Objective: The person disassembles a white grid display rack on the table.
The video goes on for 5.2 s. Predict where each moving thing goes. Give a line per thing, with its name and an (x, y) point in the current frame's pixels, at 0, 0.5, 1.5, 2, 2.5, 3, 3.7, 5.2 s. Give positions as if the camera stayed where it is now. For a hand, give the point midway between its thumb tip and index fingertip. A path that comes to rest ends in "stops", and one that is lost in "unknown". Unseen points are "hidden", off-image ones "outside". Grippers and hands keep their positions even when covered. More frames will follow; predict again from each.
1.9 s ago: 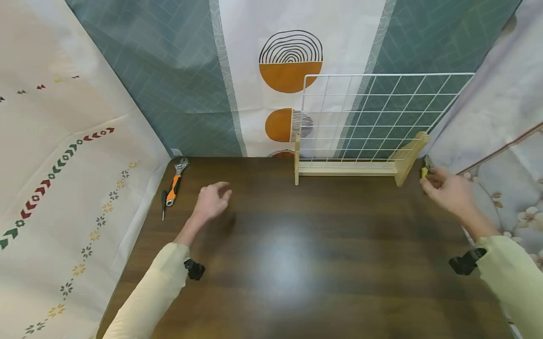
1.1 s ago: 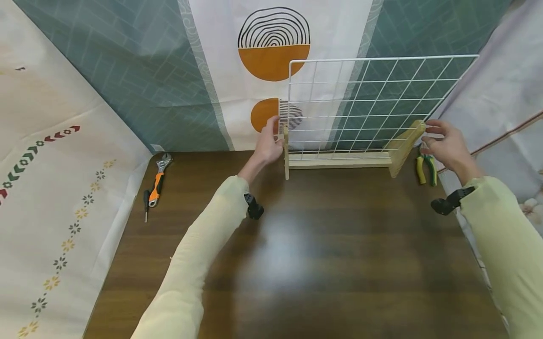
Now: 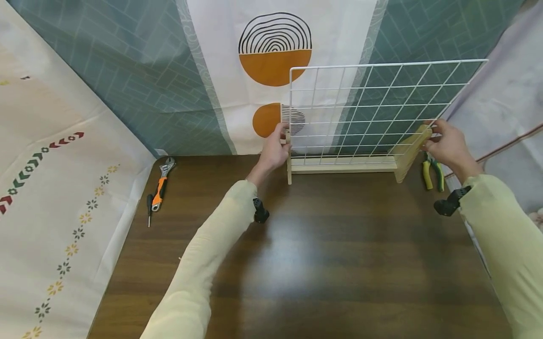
white wire grid panel: (369, 114) (366, 116) (358, 124) (354, 128) (350, 133) (346, 137) (340, 145) (324, 160)
wooden rack base: (345, 166) (344, 167) (337, 175) (335, 178) (332, 182) (329, 186) (325, 190) (313, 201)
left hand: (288, 135) (286, 137) (276, 146) (273, 151) (270, 156) (265, 161) (259, 170) (241, 187)
right hand: (424, 132) (423, 133) (416, 140) (413, 142) (410, 145) (407, 148) (401, 155) (387, 164)

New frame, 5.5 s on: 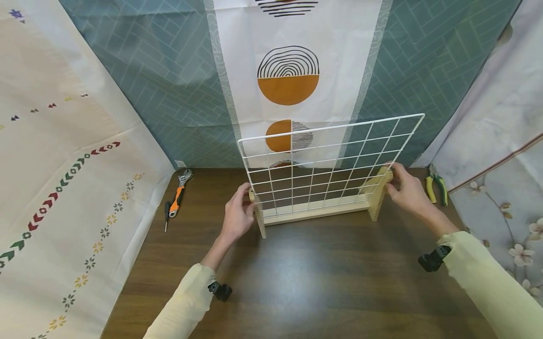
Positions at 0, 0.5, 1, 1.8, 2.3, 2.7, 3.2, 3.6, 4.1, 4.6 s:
white wire grid panel: (325, 171) (318, 174) (310, 177) (299, 180) (294, 181) (289, 182) (282, 185) (275, 186) (268, 188) (260, 189)
wooden rack base: (316, 210) (312, 213) (305, 215) (298, 218) (293, 219) (289, 221) (284, 222) (279, 224) (273, 224) (268, 225)
left hand: (251, 195) (245, 198) (238, 201) (228, 207) (222, 210) (217, 213) (211, 216) (206, 220) (200, 223) (192, 226)
right hand: (386, 175) (380, 177) (373, 178) (362, 179) (357, 180) (352, 180) (345, 180) (339, 180) (331, 179) (323, 178)

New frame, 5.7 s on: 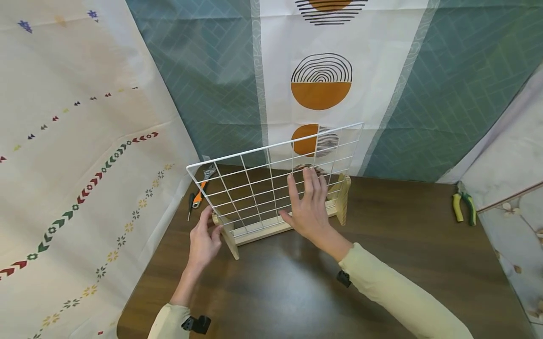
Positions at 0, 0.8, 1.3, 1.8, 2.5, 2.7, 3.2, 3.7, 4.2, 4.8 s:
white wire grid panel: (283, 186) (283, 185) (283, 185) (282, 184) (282, 175) (284, 170) (282, 155) (281, 143) (280, 133) (278, 118)
right hand: (282, 194) (279, 185) (279, 183) (279, 182) (279, 176) (280, 172) (279, 161) (278, 152) (275, 143) (275, 130)

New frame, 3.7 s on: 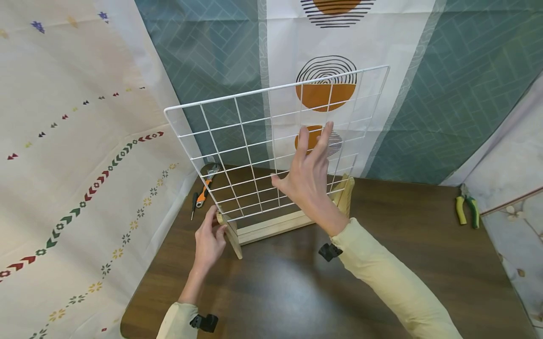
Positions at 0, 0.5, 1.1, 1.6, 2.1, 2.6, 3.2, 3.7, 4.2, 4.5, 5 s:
white wire grid panel: (286, 144) (286, 133) (284, 119) (292, 119) (322, 143) (361, 167) (387, 190) (388, 197) (386, 205) (384, 207) (382, 209)
wooden rack base: (288, 223) (288, 223) (288, 223) (289, 224) (288, 223) (288, 223) (286, 223) (285, 223) (282, 222) (280, 222) (275, 221)
left hand: (218, 217) (219, 217) (219, 217) (219, 217) (219, 218) (220, 219) (218, 221) (215, 224) (213, 227) (212, 229) (210, 232)
right hand: (283, 153) (280, 144) (281, 130) (292, 130) (328, 144) (362, 166) (386, 187) (389, 194) (388, 199) (386, 201) unknown

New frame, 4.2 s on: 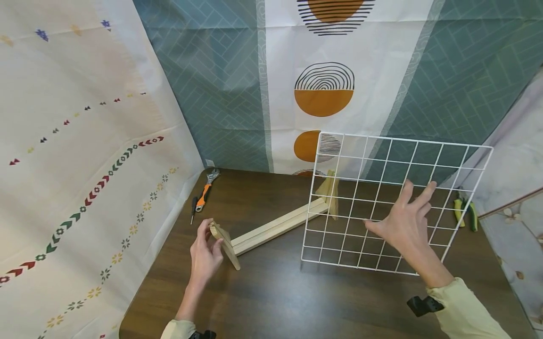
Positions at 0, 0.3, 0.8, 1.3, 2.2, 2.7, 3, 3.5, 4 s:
white wire grid panel: (384, 208) (383, 211) (380, 212) (378, 213) (377, 213) stops
wooden rack base: (282, 226) (279, 226) (275, 224) (271, 223) (268, 221) (267, 222) stops
left hand: (213, 231) (211, 233) (210, 236) (209, 238) stops

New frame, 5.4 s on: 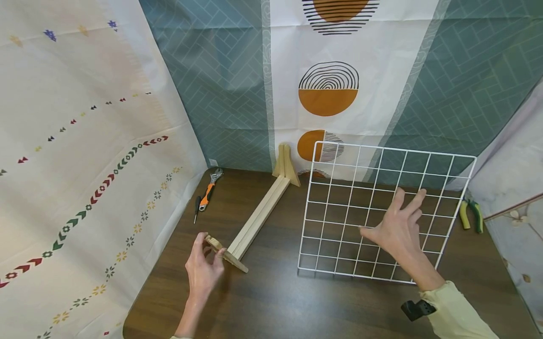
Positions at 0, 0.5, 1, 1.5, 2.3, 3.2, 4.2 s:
white wire grid panel: (378, 216) (377, 217) (376, 217) (373, 218) (370, 222) (368, 221) (358, 219)
left hand: (213, 243) (213, 243) (214, 242) (217, 242) (226, 243) (236, 243) (238, 243)
right hand: (379, 210) (379, 211) (378, 211) (375, 211) (372, 213) (368, 212) (357, 208)

